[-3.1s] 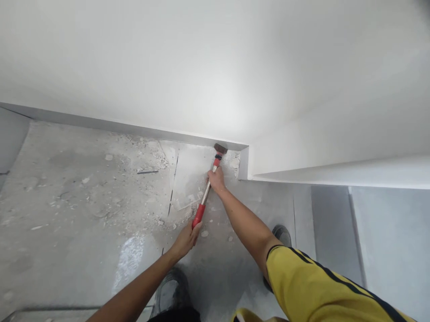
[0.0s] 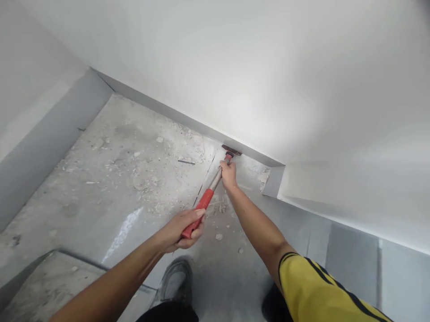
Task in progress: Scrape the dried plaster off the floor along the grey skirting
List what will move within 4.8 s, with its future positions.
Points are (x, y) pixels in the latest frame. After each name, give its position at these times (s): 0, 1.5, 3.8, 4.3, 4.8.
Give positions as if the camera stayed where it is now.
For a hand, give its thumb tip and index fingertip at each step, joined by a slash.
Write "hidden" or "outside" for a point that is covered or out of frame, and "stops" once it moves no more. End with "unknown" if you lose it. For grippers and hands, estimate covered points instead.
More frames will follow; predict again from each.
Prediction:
long scraper with red handle: (214, 184) (174, 174) (82, 146) (42, 135) outside
left hand: (203, 211)/(201, 225) (156, 198)/(157, 212) (44, 176)/(68, 162) outside/(26, 152) outside

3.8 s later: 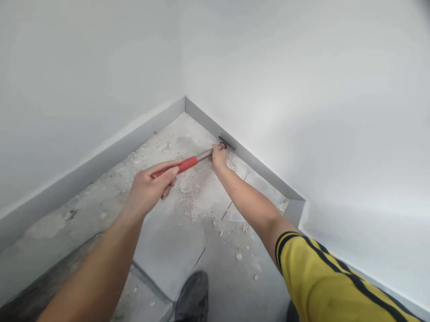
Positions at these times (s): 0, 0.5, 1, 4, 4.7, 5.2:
long scraper with red handle: (201, 157) (182, 145) (164, 136) (161, 155) (241, 233) (263, 239)
left hand: (182, 172)/(184, 164) (161, 157)/(164, 152) (139, 143)/(145, 140) (154, 180)/(162, 171) unknown

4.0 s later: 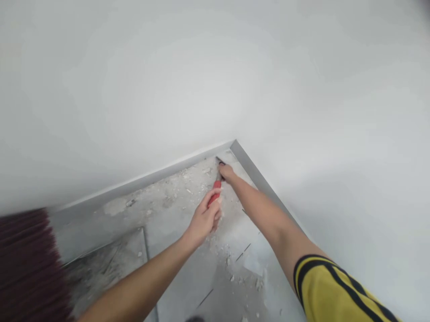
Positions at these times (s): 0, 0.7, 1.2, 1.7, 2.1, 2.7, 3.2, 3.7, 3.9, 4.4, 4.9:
long scraper with red handle: (218, 179) (260, 285) (285, 307) (279, 284) (288, 274) (294, 275) (297, 275) (300, 281) (290, 288) (301, 283) (304, 278)
right hand: (220, 165)/(222, 165) (277, 266)/(275, 270) (304, 294)/(302, 299) (300, 290)/(301, 291) (309, 276)/(310, 275) (315, 276)/(314, 275) (315, 277)/(315, 276) (319, 281)/(317, 281) (315, 289)/(313, 288) (318, 283)/(317, 283) (322, 278)/(321, 278)

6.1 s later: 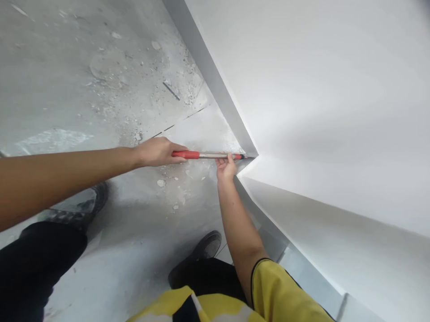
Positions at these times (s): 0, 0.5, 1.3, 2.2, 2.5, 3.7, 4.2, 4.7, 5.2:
long scraper with red handle: (207, 156) (198, 157) (199, 154) (185, 166) (182, 167) (182, 172) (186, 168) (192, 168) (199, 165)
left hand: (186, 159)/(188, 151) (181, 158)/(182, 152) (182, 156)/(184, 149) (163, 165)/(167, 157) (161, 169)/(165, 159) (153, 179)/(158, 168) unknown
right hand: (229, 153)/(227, 153) (225, 153)/(224, 154) (226, 152)/(224, 153) (214, 161)/(213, 161) (213, 162)/(211, 163) (211, 168)/(209, 168) (213, 168)/(211, 168) (219, 166)/(216, 168) (222, 166)/(219, 168)

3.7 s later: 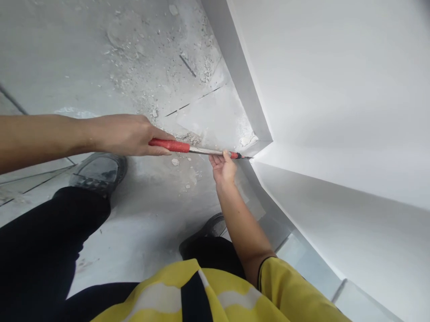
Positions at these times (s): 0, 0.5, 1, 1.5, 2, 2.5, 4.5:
long scraper with red handle: (198, 150) (201, 148) (210, 145) (217, 142) (221, 136) stops
right hand: (226, 149)/(223, 150) (227, 149)/(225, 150) (234, 147)/(231, 148) (237, 147)/(234, 149) (238, 144)/(235, 145) (239, 142)/(238, 144) (242, 144)/(240, 143)

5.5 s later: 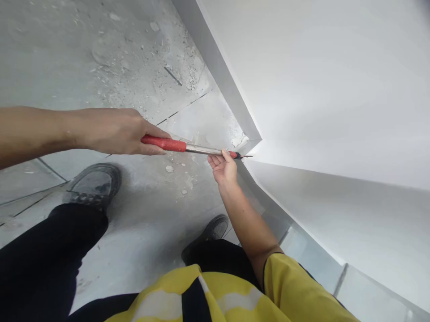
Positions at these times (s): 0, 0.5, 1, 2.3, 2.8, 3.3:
long scraper with red handle: (196, 149) (193, 145) (215, 126) (247, 104) (249, 100) (245, 106)
right hand: (222, 151)/(220, 151) (220, 146)/(217, 149) (232, 134)/(226, 137) unknown

